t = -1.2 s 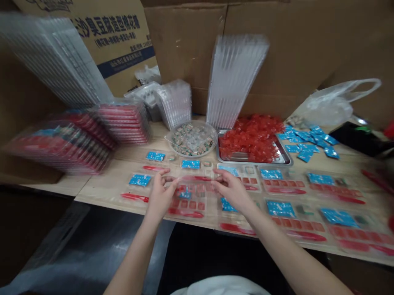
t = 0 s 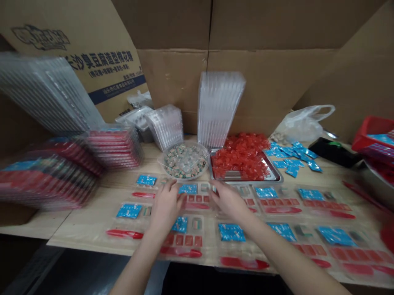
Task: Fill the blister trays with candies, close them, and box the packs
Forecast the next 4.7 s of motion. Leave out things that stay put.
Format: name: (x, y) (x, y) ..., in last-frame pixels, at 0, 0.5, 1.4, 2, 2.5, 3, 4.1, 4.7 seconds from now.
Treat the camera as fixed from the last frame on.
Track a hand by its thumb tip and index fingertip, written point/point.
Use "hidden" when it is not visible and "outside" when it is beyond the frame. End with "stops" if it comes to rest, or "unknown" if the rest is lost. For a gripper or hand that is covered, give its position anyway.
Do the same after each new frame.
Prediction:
clear plastic candy tray insert: (186, 158) (186, 158) (188, 156) (222, 206) (243, 253) (240, 248) (241, 246) (255, 253)
red wrapped candy: hidden hidden hidden hidden (264, 171) (270, 230) (262, 236) hidden
small bunch of red wrapped candies: hidden hidden hidden hidden hidden hidden (258, 168) (252, 230)
left hand: (184, 190)/(184, 182) (195, 160)/(195, 156) (191, 160)/(184, 148) (221, 209)/(208, 189) (236, 254)/(240, 237) (241, 265)/(243, 254) (237, 261)/(241, 246) (260, 242)/(248, 224)
right hand: (212, 191)/(209, 185) (243, 192)/(236, 188) (204, 141)/(202, 142) (263, 169)/(258, 167) (262, 173)/(257, 170) (275, 228)/(267, 218) (257, 172)/(256, 168) (265, 235)/(264, 225)

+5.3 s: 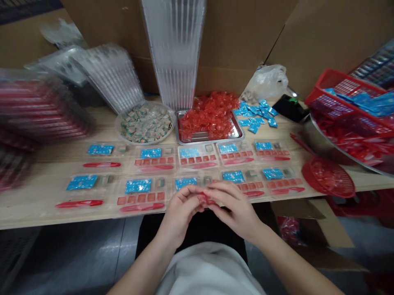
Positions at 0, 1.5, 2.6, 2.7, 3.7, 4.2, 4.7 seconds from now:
clear plastic candy tray insert: (196, 188) (199, 195) (197, 195) (198, 193) (200, 191) (199, 196) (201, 188)
small bunch of red wrapped candies: (204, 198) (201, 182) (189, 176) (193, 171) hidden hidden hidden
left hand: (206, 196)/(204, 194) (195, 205)/(199, 207) (194, 205)/(201, 204) (195, 204)/(202, 204) (196, 203)/(201, 206) (195, 203)/(201, 204) (196, 200)/(201, 198)
right hand: (214, 205)/(204, 195) (199, 185)/(199, 183) (191, 179)/(190, 180) (194, 179)/(193, 181) (205, 145)/(203, 145) (181, 178)/(182, 179) (237, 173)/(223, 163)

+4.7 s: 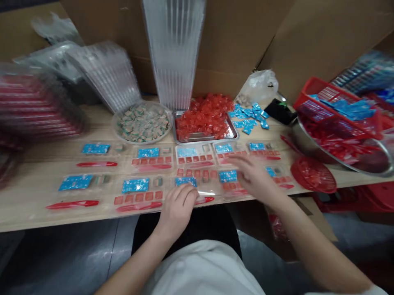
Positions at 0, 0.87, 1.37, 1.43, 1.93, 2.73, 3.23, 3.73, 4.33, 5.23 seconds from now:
clear plastic candy tray insert: (198, 186) (97, 200) (83, 192) (86, 190) (76, 192) stops
clear plastic candy tray insert: hidden (142, 120) (142, 120) (142, 120) (146, 123) (145, 191) (153, 198) (192, 190) (197, 192) (196, 191)
small bunch of red wrapped candies: hidden hidden hidden hidden hidden (212, 124) (192, 130) (200, 168) (205, 179) (200, 177)
left hand: (194, 197)/(199, 195) (46, 205)/(54, 197) (72, 194)/(62, 182) (77, 195)/(70, 184) (149, 124)/(140, 114) (129, 180)/(130, 173) (156, 208)/(159, 207) (188, 208)/(191, 208) (192, 205)/(197, 206) (191, 204)/(195, 206)
right hand: (233, 170)/(219, 161) (121, 199)/(120, 187) (147, 201)/(136, 195) (152, 195)/(143, 191) (188, 172)/(182, 173) (210, 125)/(209, 121) (192, 133)/(191, 132) (203, 167)/(199, 165) (210, 188)/(203, 187) (201, 184)/(200, 185)

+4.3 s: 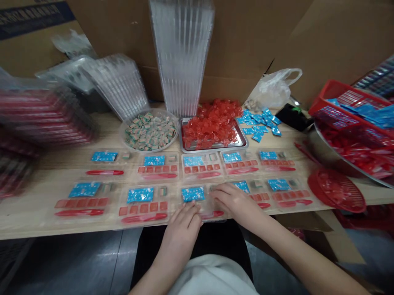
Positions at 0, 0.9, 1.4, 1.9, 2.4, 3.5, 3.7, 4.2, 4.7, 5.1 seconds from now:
red wrapped candy: hidden hidden hidden hidden (193, 145) (202, 183) (201, 183) (204, 186) (207, 189) (213, 192)
left hand: (199, 222)/(203, 222) (197, 221)/(202, 222) (198, 221)/(207, 215) (195, 173)/(193, 164) (186, 182)/(188, 178) (205, 188)/(198, 179) (205, 189)/(197, 179) (202, 184)/(200, 183) (204, 184)/(210, 192) (213, 187)/(211, 195)
right hand: (218, 203)/(210, 201) (208, 198)/(207, 199) (210, 139)/(205, 140) (219, 157)/(214, 153) (190, 147)/(193, 147) (211, 184)/(208, 188) (210, 184)/(207, 185) (214, 180)/(210, 184) (214, 186)/(210, 189) (218, 191)/(217, 191)

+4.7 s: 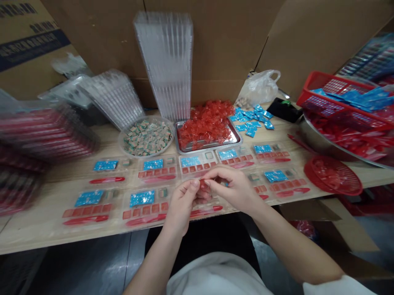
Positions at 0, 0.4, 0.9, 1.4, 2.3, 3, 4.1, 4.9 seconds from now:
red wrapped candy: (201, 184) (207, 186) (212, 186) (223, 189) (270, 151) (208, 161) (198, 188) hidden
left hand: (198, 179)/(205, 187) (206, 182)/(206, 189) (213, 185)/(211, 191) (220, 188)/(217, 192) (210, 210)/(217, 206) (198, 181)/(200, 175) (191, 214)/(198, 211) (196, 216)/(201, 210)
right hand: (208, 180)/(204, 183) (211, 184)/(210, 185) (217, 185)/(214, 187) (225, 184)/(221, 186) (271, 154)/(266, 152) (210, 164)/(206, 158) (200, 188)/(189, 181) (198, 145)/(194, 141)

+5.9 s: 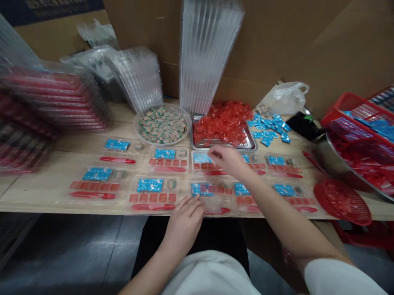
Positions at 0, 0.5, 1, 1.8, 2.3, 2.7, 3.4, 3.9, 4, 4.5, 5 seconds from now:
clear plastic candy tray insert: (212, 201) (213, 200) (213, 200) (213, 200) (213, 200) (213, 200) (210, 200) (213, 199) (213, 199) (212, 197) (214, 175)
red wrapped candy: (211, 154) (210, 157) (216, 177) (219, 183) (218, 185) (217, 184) (193, 187) (196, 187) (196, 187) hidden hidden
left hand: (202, 212)/(209, 210) (198, 186)/(198, 174) (212, 182)/(211, 173) (211, 184)/(215, 183) (211, 187)/(211, 185) (203, 208)/(208, 202) (200, 215)/(205, 217) (229, 223)/(221, 218) (234, 230)/(230, 223) (186, 208)/(194, 205) (177, 195)/(179, 200)
right hand: (207, 158)/(205, 159) (213, 162)/(211, 152) (218, 185)/(216, 173) (223, 189)/(218, 178) (222, 190)/(221, 184) (218, 187)/(214, 177) (191, 189)/(192, 190) (235, 233)/(229, 227) (254, 233)/(249, 231) (366, 196)/(360, 202) unknown

